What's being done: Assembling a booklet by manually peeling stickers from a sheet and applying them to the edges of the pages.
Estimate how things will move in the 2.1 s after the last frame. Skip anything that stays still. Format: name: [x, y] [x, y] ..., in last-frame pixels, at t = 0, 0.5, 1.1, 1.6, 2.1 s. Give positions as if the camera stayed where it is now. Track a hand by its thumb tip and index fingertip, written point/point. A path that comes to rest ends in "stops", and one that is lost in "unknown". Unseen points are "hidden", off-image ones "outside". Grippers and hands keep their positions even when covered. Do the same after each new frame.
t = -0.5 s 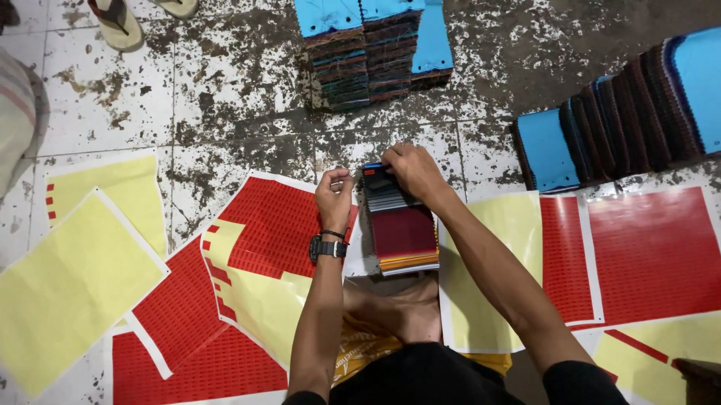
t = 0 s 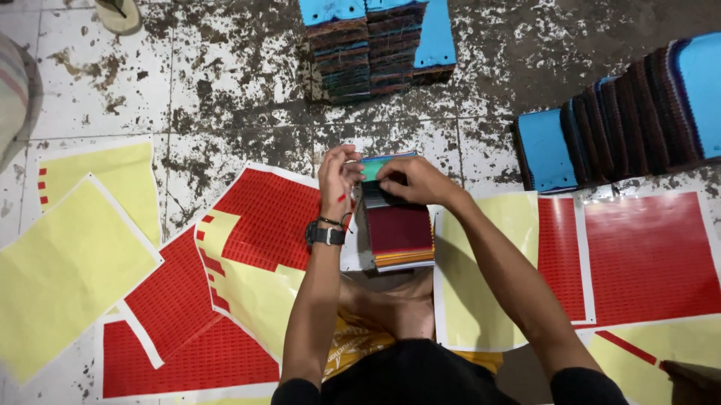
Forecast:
small red sticker: [341, 198] [354, 185] [369, 169] [366, 168] hidden
left hand: [341, 152]/[352, 147] [358, 137]/[376, 139] [341, 156]/[341, 152] [359, 176]/[356, 163] [367, 168]/[358, 170]
right hand: [383, 187]/[381, 181] [377, 187]/[373, 184] [375, 172]/[376, 173] [372, 169]/[376, 171] [385, 166]/[384, 162]

